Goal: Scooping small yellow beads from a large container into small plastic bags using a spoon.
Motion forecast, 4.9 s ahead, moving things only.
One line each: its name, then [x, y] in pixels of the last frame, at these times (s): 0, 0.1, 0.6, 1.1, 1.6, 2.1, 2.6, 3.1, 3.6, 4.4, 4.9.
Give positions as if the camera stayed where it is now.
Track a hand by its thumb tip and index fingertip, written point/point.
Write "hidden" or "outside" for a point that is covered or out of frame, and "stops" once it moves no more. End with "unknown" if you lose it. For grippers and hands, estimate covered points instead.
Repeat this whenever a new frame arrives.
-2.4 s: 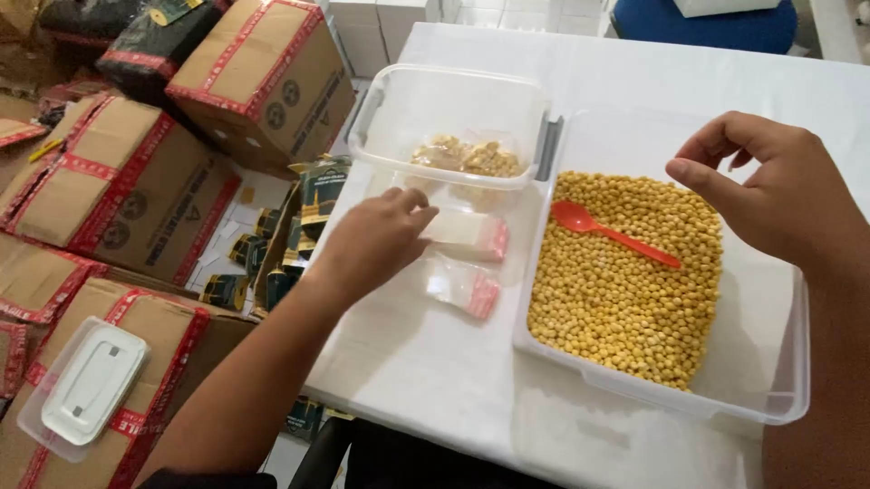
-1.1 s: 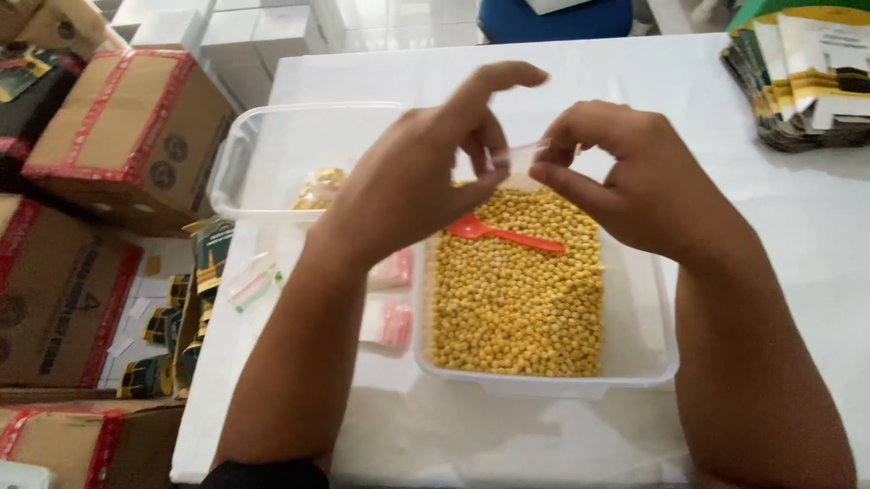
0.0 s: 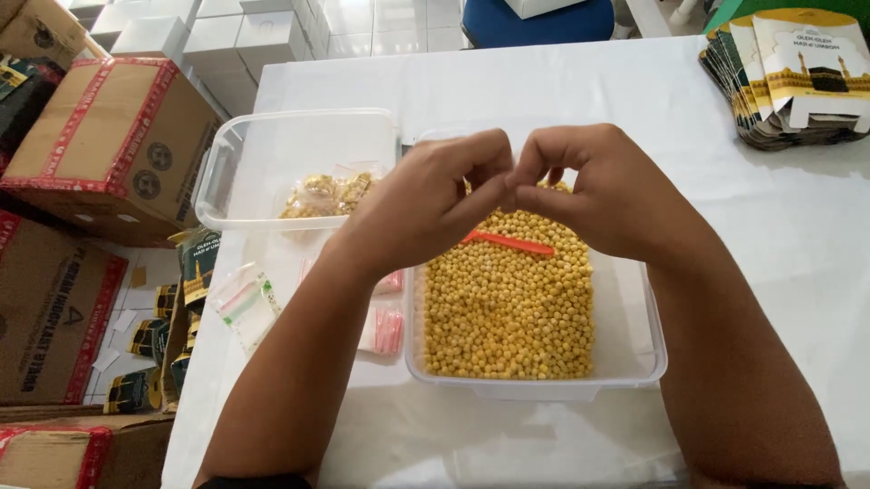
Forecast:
orange plastic spoon: [498, 240] [498, 240] [498, 240] [498, 240] [498, 240] [498, 240] [498, 240] [496, 241] [479, 231] [527, 253] [599, 144]
small clear zip bag: [511, 183] [517, 177] [515, 168] [517, 178] [519, 173] [520, 170] [514, 182] [500, 158] [497, 159] [494, 168] [497, 173]
left hand: [515, 179]/[491, 197] [521, 186]/[491, 206] [510, 171]/[495, 189] [512, 179]/[500, 187] [528, 187]/[523, 151] [538, 179]/[531, 139] [526, 181]/[524, 168] [518, 170]/[505, 144] [518, 176]/[510, 139] [516, 183]/[512, 146] [526, 197]/[519, 149]
right hand: [504, 195]/[517, 199] [503, 194]/[519, 206] [500, 199]/[515, 200] [529, 182]/[530, 198] [531, 167]/[536, 193] [524, 164]/[534, 177] [523, 174]/[549, 176] [516, 255]/[520, 255] [500, 221]/[495, 231] [540, 246]/[576, 249] [627, 135]/[651, 147]

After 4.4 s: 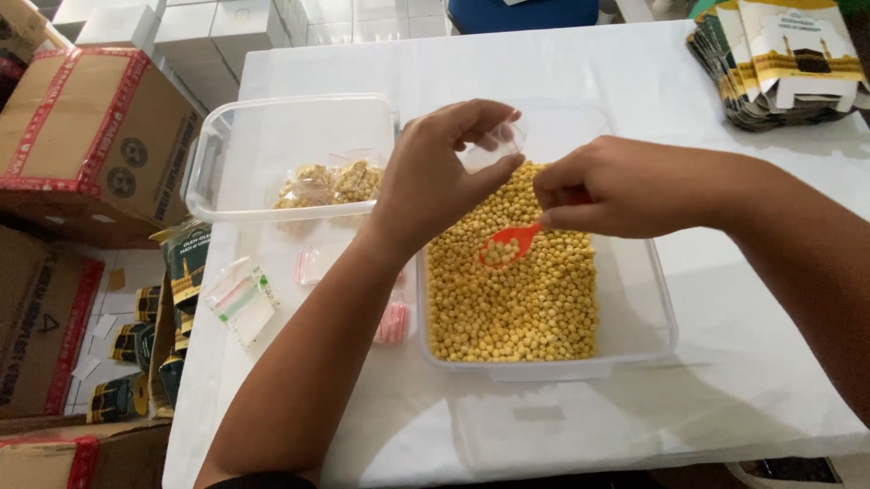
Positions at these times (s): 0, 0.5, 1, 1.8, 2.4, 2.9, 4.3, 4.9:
orange plastic spoon: [529, 232] [605, 119] [587, 127] [498, 272] [615, 132] [588, 123] [620, 135] [582, 115]
small clear zip bag: [498, 144] [501, 150] [503, 163] [499, 119] [499, 156] [501, 164] [494, 155] [492, 160]
left hand: [521, 159]/[516, 121] [532, 173]/[522, 124] [539, 182]/[524, 145] [516, 133]/[513, 104] [537, 178]/[524, 130] [534, 183]/[523, 140] [531, 175]/[519, 130] [532, 174]/[519, 129]
right hand: [543, 223]/[580, 224] [631, 107]/[653, 119] [624, 114]/[655, 134] [510, 261]/[546, 263] [642, 120]/[674, 133] [621, 103]/[648, 125] [644, 127]/[669, 143] [604, 105]/[647, 121]

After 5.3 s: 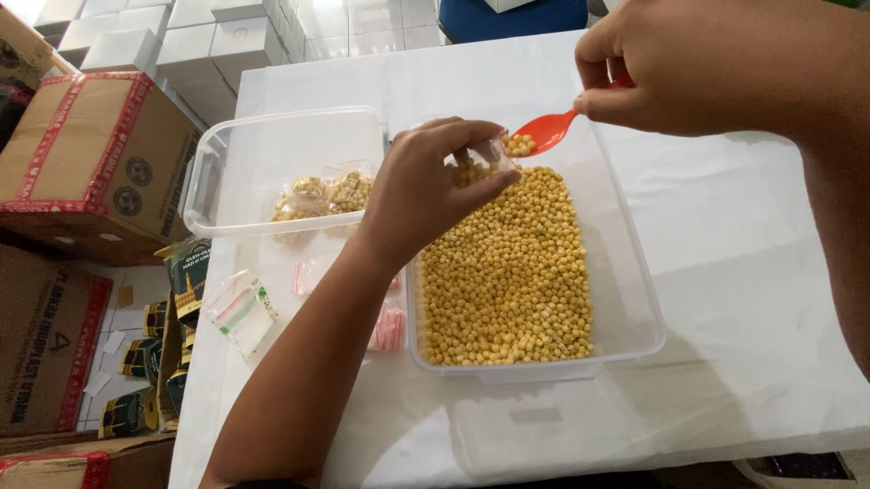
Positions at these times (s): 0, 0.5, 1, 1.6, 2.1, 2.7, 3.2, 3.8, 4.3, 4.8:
orange plastic spoon: [567, 117] [571, 109] [505, 273] stops
small clear zip bag: [481, 164] [482, 159] [478, 183] [491, 156] [498, 151] [491, 149] [352, 126] [296, 172] [260, 201] [260, 201]
left hand: [518, 176]/[504, 136] [513, 167]/[498, 135] [518, 164]/[469, 153] [488, 126]/[479, 135] [492, 130]/[480, 137] [485, 128]/[478, 134] [363, 109]/[333, 37] [300, 205]/[314, 221] [309, 284]/[309, 304] [345, 236]/[334, 221]
right hand: [587, 105]/[624, 120] [602, 92]/[648, 101] [472, 242]/[490, 189] [510, 117]/[514, 122] [503, 126]/[512, 124] [515, 128]/[522, 128] [514, 126]/[522, 124] [506, 148]/[516, 147] [504, 157]/[513, 156] [516, 149]/[526, 142]

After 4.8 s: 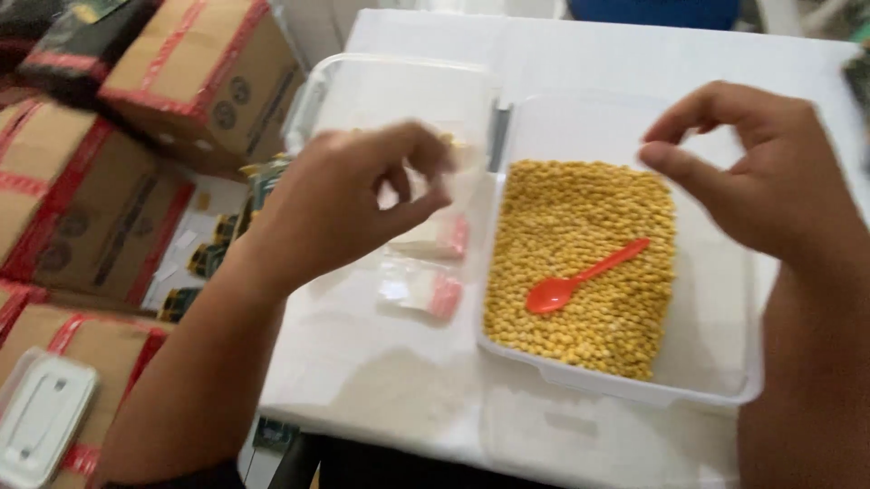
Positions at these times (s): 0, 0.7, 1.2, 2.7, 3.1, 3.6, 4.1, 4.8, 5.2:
orange plastic spoon: [580, 277] [580, 277] [580, 277] [580, 277] [580, 277] [580, 277] [580, 277] [567, 252] [571, 248]
small clear zip bag: [453, 177] [638, 124] [645, 145] [649, 139] [643, 134] [650, 139] [634, 137] [626, 119] [627, 124]
left hand: [442, 197]/[437, 178] [634, 93]/[608, 78] [652, 143]/[638, 152] [667, 161]/[676, 110] [662, 154]/[680, 89] [658, 163]/[678, 106] [656, 163]/[669, 108] [637, 151]/[653, 91] [640, 159]/[656, 89]
right hand: [642, 149]/[655, 143] [651, 122]/[655, 139] [607, 160]/[636, 178] [652, 140]/[685, 144] [658, 137]/[657, 104] [653, 137]/[668, 97] [724, 122]/[700, 101] [594, 250]/[602, 268] [595, 240]/[597, 263]

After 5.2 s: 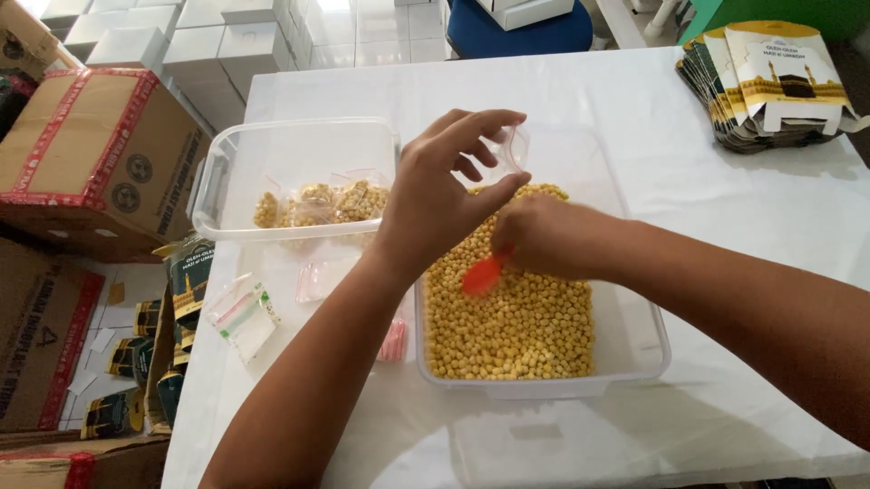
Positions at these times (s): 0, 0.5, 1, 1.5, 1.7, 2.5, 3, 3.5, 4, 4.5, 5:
orange plastic spoon: [495, 265] [487, 261] [492, 288] [574, 203] [608, 153] [594, 145] [513, 300] [514, 283] [574, 220] [602, 152] [598, 168]
small clear zip bag: [507, 153] [506, 156] [507, 156] [502, 168] [503, 173] [507, 189] [507, 148] [506, 156] [499, 171] [506, 189] [508, 193]
left hand: [526, 180]/[521, 122] [525, 183]/[521, 127] [526, 180]/[524, 123] [533, 188]/[522, 137] [535, 193]/[525, 146] [542, 205]/[531, 162] [528, 166]/[512, 132] [528, 172]/[512, 133] [535, 190]/[520, 145] [542, 202]/[528, 167] [546, 213]/[533, 168]
right hand: [514, 253]/[520, 274] [533, 249]/[523, 258] [499, 277]/[509, 291] [587, 196]/[590, 199] [625, 146]/[626, 149] [610, 135]/[632, 138] [522, 291]/[548, 301] [526, 269]/[536, 282] [589, 215]/[594, 224] [622, 143]/[626, 157] [618, 154]/[636, 171]

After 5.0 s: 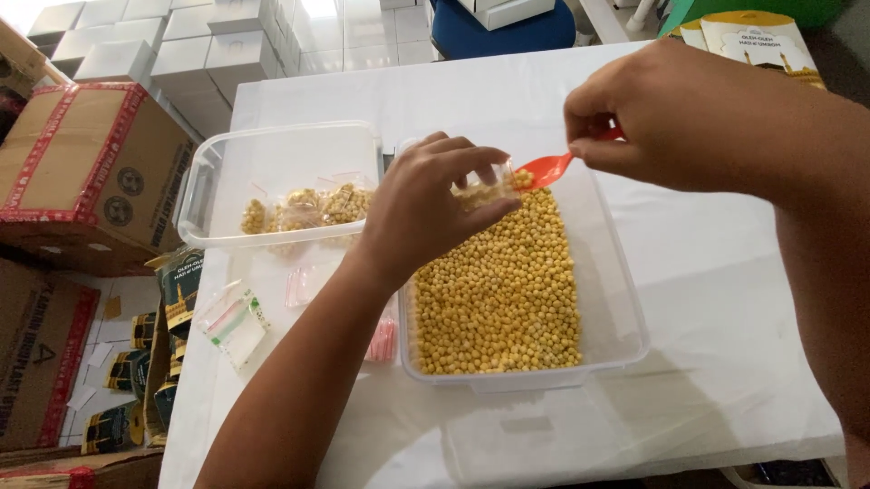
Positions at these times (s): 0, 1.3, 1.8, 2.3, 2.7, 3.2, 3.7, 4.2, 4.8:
orange plastic spoon: [564, 159] [505, 262] [584, 161] [568, 148] [575, 143] [571, 144] [501, 271] [497, 264] [497, 264]
small clear zip bag: [485, 189] [467, 144] [480, 181] [481, 183] [483, 184] [484, 174] [483, 185] [489, 166] [493, 171]
left hand: [522, 207]/[509, 163] [492, 151]/[481, 122] [514, 196]/[500, 158] [517, 199]/[500, 162] [518, 200]/[502, 159] [511, 186]/[494, 149] [508, 170]/[476, 168] [482, 139]/[482, 146] [480, 139]/[490, 139]
right hand: [589, 146]/[608, 162] [522, 255]/[527, 266] [608, 155]/[614, 165] [592, 140]/[600, 155] [601, 134]/[611, 153] [592, 141]/[599, 151] [512, 268]/[535, 268] [482, 191]/[489, 197] [500, 137]/[501, 138]

